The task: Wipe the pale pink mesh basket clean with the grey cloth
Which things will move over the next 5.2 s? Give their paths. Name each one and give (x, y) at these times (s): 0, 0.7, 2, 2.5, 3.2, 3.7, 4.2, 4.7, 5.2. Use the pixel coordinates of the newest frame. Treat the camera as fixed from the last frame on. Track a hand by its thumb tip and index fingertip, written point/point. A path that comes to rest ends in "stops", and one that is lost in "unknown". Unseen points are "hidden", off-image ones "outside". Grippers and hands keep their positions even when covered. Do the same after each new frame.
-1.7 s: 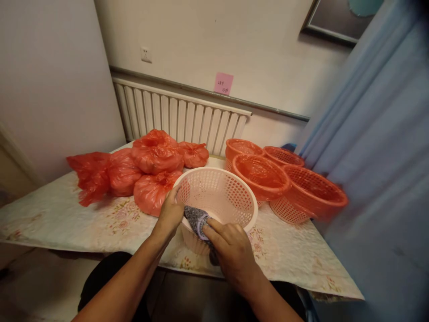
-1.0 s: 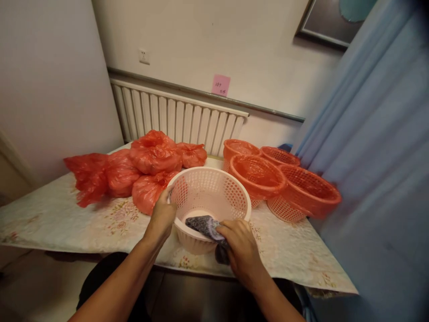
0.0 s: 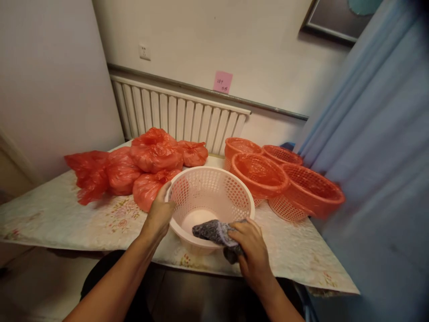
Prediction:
pale pink mesh basket: (210, 207) (218, 230) (234, 234) (228, 236) (211, 245) (225, 227) (227, 227) (225, 226) (224, 225)
grey cloth: (219, 234) (256, 261) hidden hidden (233, 280) (207, 245) (228, 242) (227, 246) (227, 241)
left hand: (177, 203)/(172, 181) (187, 216)/(190, 186) (214, 271)/(229, 255) (200, 284)/(212, 265) (187, 308)/(184, 293) (197, 264)/(195, 267) (202, 255)/(197, 261) (197, 269)/(196, 265) (198, 248)/(196, 252)
right hand: (238, 246)/(228, 234) (268, 248)/(264, 239) unknown

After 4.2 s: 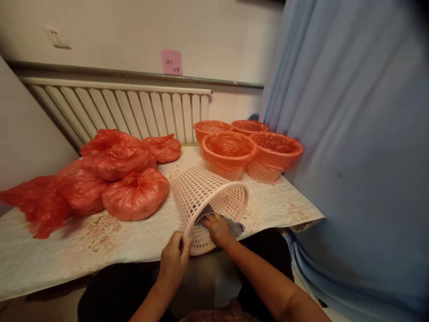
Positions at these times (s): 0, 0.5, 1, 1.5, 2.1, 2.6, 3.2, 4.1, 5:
grey cloth: (216, 219) (216, 222) (215, 218) (215, 214) (216, 215) (217, 216) (207, 215) (208, 258) (217, 199)
left hand: (189, 238)/(187, 245) (190, 252)/(189, 249) (184, 234)/(183, 237) (198, 243)/(197, 238) (185, 233)/(184, 239) (196, 244)/(195, 241) (183, 240)/(183, 246) (180, 238)/(181, 242) (184, 244)/(183, 251)

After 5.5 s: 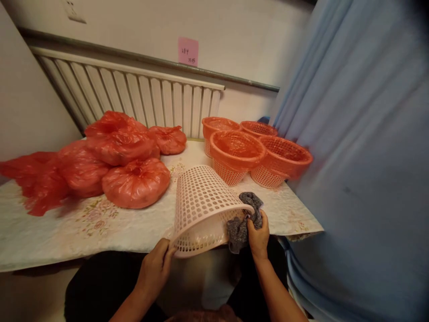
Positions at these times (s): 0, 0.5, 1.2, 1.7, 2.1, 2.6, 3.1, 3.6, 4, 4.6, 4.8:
pale pink mesh basket: (206, 211) (186, 211) (182, 206) (197, 206) (204, 201) (202, 209) (208, 204) (206, 202) (207, 200) (205, 203) (212, 199)
grey cloth: (244, 220) (223, 246) (226, 244) (238, 193) (192, 194) (245, 209) (196, 199) (197, 193) (199, 196) (242, 202) (207, 210)
left hand: (173, 248)/(171, 256) (144, 239)/(139, 249) (192, 223)/(196, 222) (193, 227)/(196, 211) (190, 229)/(194, 213) (191, 245)/(200, 233) (190, 250)/(200, 243) (191, 252)/(202, 253) (195, 237)/(197, 221) (197, 241)/(207, 219) (200, 238)/(208, 223)
right hand: (251, 218)/(259, 209) (229, 237)/(236, 224) (229, 242)/(233, 225) (234, 201)/(231, 189) (187, 220)/(176, 205) (249, 199)/(245, 187) (189, 225)/(182, 209) (192, 214)/(184, 202) (194, 220)/(186, 210) (241, 212)/(238, 198) (206, 229)/(200, 212)

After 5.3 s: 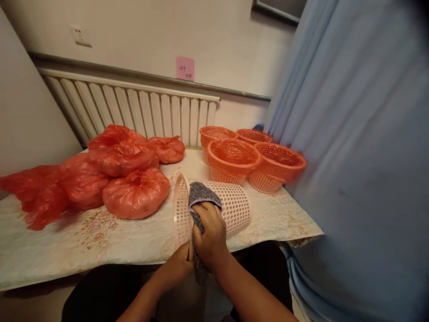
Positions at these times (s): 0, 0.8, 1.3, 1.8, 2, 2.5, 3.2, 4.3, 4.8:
pale pink mesh basket: (213, 209) (209, 213) (213, 209) (213, 215) (213, 211) (209, 215) (213, 211) (202, 223) (209, 212)
grey cloth: (202, 202) (250, 213) (204, 212) (203, 202) (206, 202) (249, 211) (206, 211) (242, 221) (202, 209)
left hand: (199, 260)/(208, 244) (201, 254)/(209, 225) (200, 245)/(208, 230) (201, 263)/(209, 243) (205, 247)/(207, 222) (208, 256)/(212, 219) (202, 262)/(212, 246) (202, 247)/(204, 224) (201, 253)/(209, 235)
right hand: (199, 224)/(191, 206) (251, 208)/(249, 197) (200, 236)/(192, 222) (201, 226)/(192, 206) (204, 225)/(195, 207) (250, 205)/(246, 194) (203, 232)/(195, 217) (242, 224)/(240, 211) (202, 229)/(193, 216)

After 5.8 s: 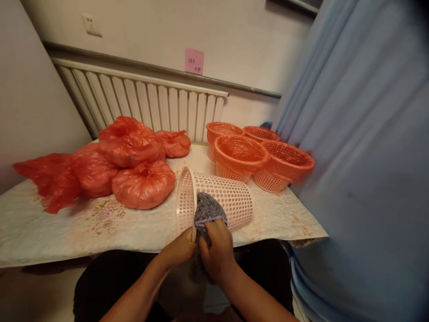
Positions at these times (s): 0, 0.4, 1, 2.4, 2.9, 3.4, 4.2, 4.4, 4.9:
pale pink mesh basket: (212, 208) (212, 207) (213, 206) (208, 209) (212, 208) (215, 208) (216, 214) (217, 211) (221, 207)
grey cloth: (208, 216) (208, 197) (216, 198) (241, 209) (225, 214) (210, 201) (249, 206) (257, 205) (214, 198)
right hand: (206, 235)/(198, 231) (206, 213)/(199, 199) (221, 212)/(213, 200) (244, 197)/(240, 189) (223, 235)/(217, 224) (207, 202)/(201, 191) (253, 204)/(249, 193) (258, 209)/(255, 198) (207, 213)/(203, 205)

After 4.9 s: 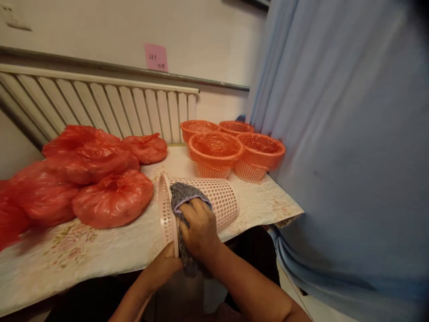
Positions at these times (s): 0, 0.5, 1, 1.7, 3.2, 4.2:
pale pink mesh basket: (200, 209) (193, 215) (191, 219) (191, 217) (186, 211) (182, 215)
grey cloth: (188, 202) (229, 205) (231, 203) (207, 198) (223, 208) (222, 206)
left hand: (187, 261)/(197, 236) (184, 269)/(200, 245) (186, 230)/(186, 215) (185, 233)/(189, 218) (183, 260)/(199, 234) (179, 274)/(201, 243)
right hand: (182, 219)/(177, 212) (231, 197)/(226, 189) (233, 211)/(229, 201) (210, 209)/(204, 203) (223, 219)/(218, 212) (224, 210)/(222, 207)

